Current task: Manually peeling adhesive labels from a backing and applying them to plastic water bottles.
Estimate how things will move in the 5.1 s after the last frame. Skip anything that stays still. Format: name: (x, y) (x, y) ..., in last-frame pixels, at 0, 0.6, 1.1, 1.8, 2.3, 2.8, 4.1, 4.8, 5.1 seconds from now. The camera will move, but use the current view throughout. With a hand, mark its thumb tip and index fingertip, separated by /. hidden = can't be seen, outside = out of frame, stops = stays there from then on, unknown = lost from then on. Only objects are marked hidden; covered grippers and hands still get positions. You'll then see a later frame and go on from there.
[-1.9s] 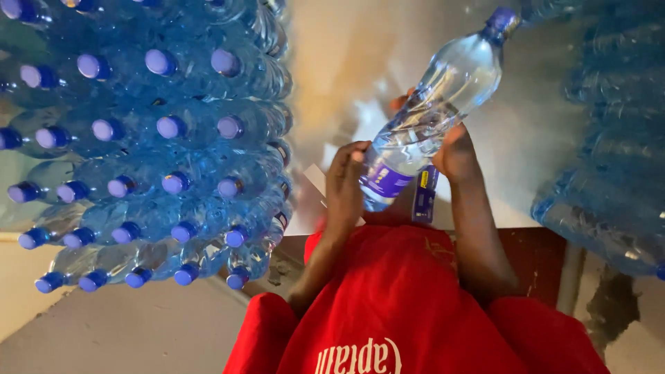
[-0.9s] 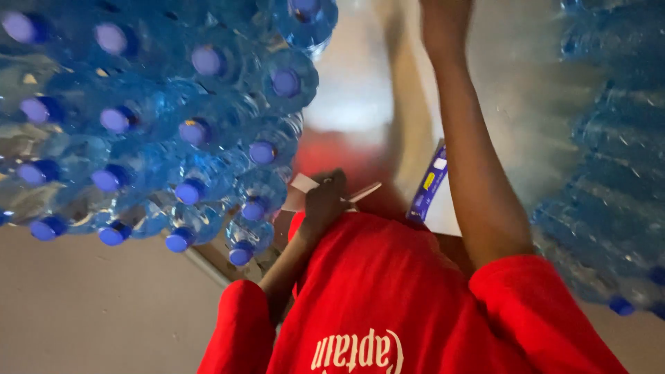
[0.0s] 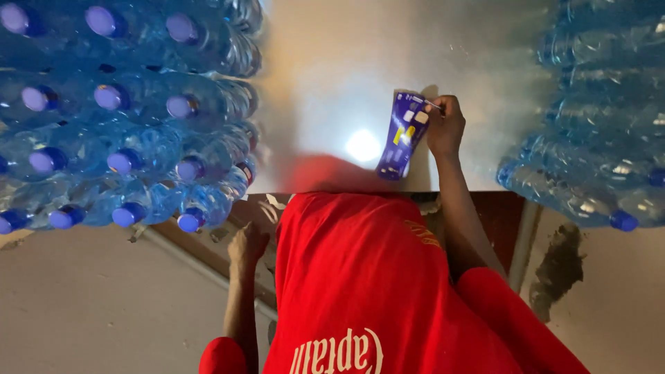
purple adhesive label: (403, 133) (401, 192) (409, 157) (427, 165) (480, 165) (402, 170) (265, 169) (316, 142) (440, 131)
white backing paper strip: hidden hidden (414, 171) (366, 153) (325, 207) (328, 195) hidden hidden hidden
left hand: (269, 233)/(257, 234) (438, 168)/(449, 164) (414, 162)/(392, 137) (353, 142)/(351, 142) (312, 203)/(299, 188) (464, 203)/(464, 188) (231, 199)/(230, 173) (347, 152)/(334, 147) (452, 200)/(459, 184)
right hand: (431, 105)/(434, 104) (448, 164)/(454, 155) (430, 169)/(423, 163) (447, 181)/(438, 183) (499, 184)/(496, 185) (464, 216)/(455, 188) (301, 191)/(289, 175) (351, 187)/(332, 164) (467, 188)/(471, 181)

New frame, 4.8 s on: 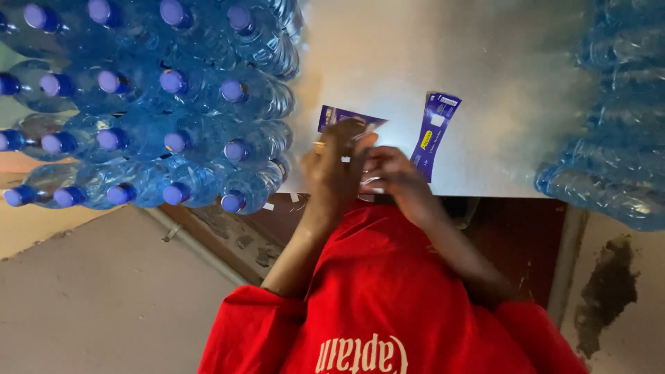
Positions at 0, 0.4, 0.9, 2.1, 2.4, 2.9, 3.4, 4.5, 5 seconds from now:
clear water bottle with blue cap: (603, 195) (603, 195) (610, 201) (381, 68) (387, 72) (387, 72) (387, 72) (382, 85) (374, 90)
purple adhesive label: (350, 123) (473, 121) (504, 197) (388, 103) (380, 103) (384, 120) (386, 118) (378, 119) (370, 125)
left hand: (381, 133)/(367, 128) (487, 191)/(494, 172) (589, 226)/(607, 177) (394, 79)/(364, 72) (390, 108)/(377, 103) (365, 112)/(357, 118) (364, 108)/(359, 113) (358, 104)/(358, 113) (356, 108)/(340, 120)
right hand: (382, 173)/(362, 155) (503, 180)/(507, 174) (571, 259)/(573, 256) (437, 106)/(434, 111) (424, 92)/(424, 104) (427, 111)/(431, 125) (430, 108)/(429, 120) (404, 102)/(400, 110) (397, 95)/(393, 102)

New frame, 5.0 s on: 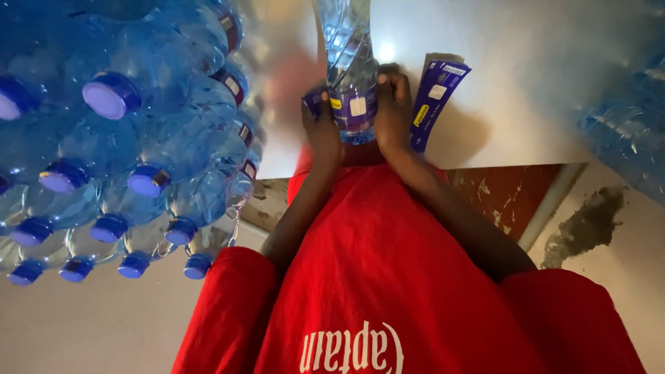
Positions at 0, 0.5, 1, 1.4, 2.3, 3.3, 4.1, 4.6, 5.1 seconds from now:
clear water bottle with blue cap: (350, 57) (341, 58) (343, 61) (396, 91) (398, 56) outside hidden hidden hidden
purple adhesive label: (348, 107) (342, 103) (332, 111) (369, 170) (366, 143) hidden hidden hidden hidden
purple adhesive label: hidden hidden hidden hidden hidden hidden (427, 101) (411, 104) (425, 101)
stack of purple labels: (432, 104) (432, 104) (432, 104) (432, 104) (432, 104) (432, 104) (423, 125) (427, 129) (429, 137)
left hand: (328, 84)/(311, 87) (331, 100)/(334, 92) (307, 96)/(305, 95) (337, 149)/(345, 120) (316, 124)/(330, 100) (324, 88)/(329, 92) (321, 94)/(325, 90) (410, 106)/(409, 83) (421, 124)/(429, 95)
right hand: (380, 74)/(376, 80) (354, 117)/(353, 81) (342, 25)/(333, 24) (480, 49)/(356, 32) (412, 57)/(388, 6) outside (463, 74)/(466, 74) (456, 76)/(469, 72) (466, 74)/(466, 75)

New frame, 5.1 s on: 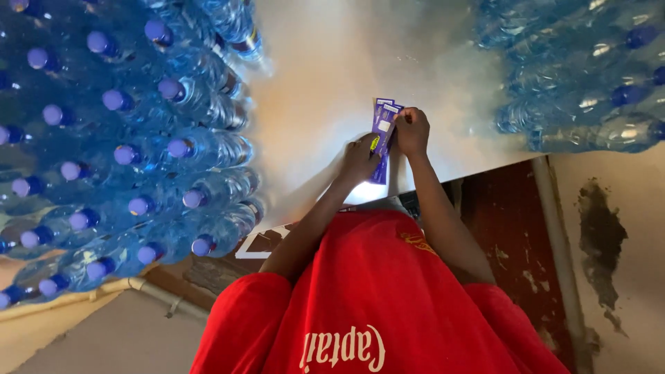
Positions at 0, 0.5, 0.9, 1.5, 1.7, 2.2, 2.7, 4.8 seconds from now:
purple adhesive label: (378, 140) (387, 157) (366, 140) (345, 157) (333, 169) (395, 138) (338, 186) (490, 64)
white backing paper strip: hidden (389, 152) (366, 140) (342, 155) (330, 168) (314, 222) hidden hidden
left hand: (380, 154)/(380, 136) (391, 117)/(396, 103) (365, 120)/(352, 113) (352, 166)/(332, 151) (340, 166)/(325, 160) (283, 228)/(278, 228) (356, 182)/(347, 166) outside
right hand: (397, 115)/(399, 117) (399, 125)/(394, 119) (381, 133)/(378, 132) (347, 161)/(348, 162) (336, 168)/(338, 171) (427, 119)/(434, 126) (367, 175)/(361, 171) (533, 97)/(527, 103)

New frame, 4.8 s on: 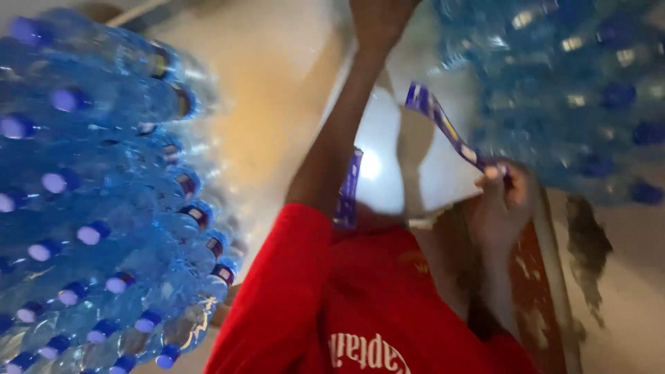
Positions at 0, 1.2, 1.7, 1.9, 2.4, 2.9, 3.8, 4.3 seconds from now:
purple adhesive label: (447, 127) (294, 182) (300, 180) (299, 180) (296, 178) (296, 181) (285, 185) (273, 196)
left hand: (419, 2)/outside (267, 190)/(270, 191) (277, 187)/(279, 183) (275, 188)/(278, 184) (270, 183)/(273, 181) (271, 178)/(278, 175) (269, 183)/(285, 180) (262, 199)/(254, 180)
right hand: (493, 169)/(489, 172) (321, 159)/(324, 169) (332, 157)/(334, 165) (330, 155)/(334, 163) (323, 150)/(329, 160) (320, 160)/(317, 163) (274, 157)/(271, 152) (274, 121)/(247, 129)

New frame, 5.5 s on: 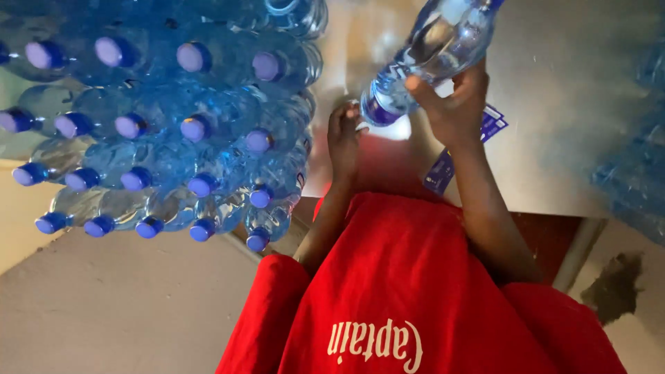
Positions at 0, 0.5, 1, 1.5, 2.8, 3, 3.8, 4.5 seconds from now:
clear water bottle with blue cap: (434, 54) (353, 7) (344, 11) stops
purple adhesive label: hidden hidden (455, 145) (455, 151) (447, 162) (492, 180) (410, 205) (251, 157)
stack of purple labels: (464, 149) (464, 149) (456, 151) (463, 176) stops
white backing paper strip: hidden hidden hidden hidden (363, 172) (342, 214) hidden hidden
left hand: (349, 112)/(354, 106) (367, 109)/(365, 100) (375, 126)/(374, 119) (407, 128)/(402, 111) (349, 170)/(343, 172) (326, 205)/(318, 204) (450, 233)/(448, 227) (343, 310)/(309, 297)
right hand: (409, 78)/(440, 39) (333, 33)/outside (469, 123)/(490, 118) (523, 136)/(514, 126) (495, 193)/(498, 194) (552, 210)/(550, 199) (477, 238)/(458, 217) (366, 203)/(356, 191)

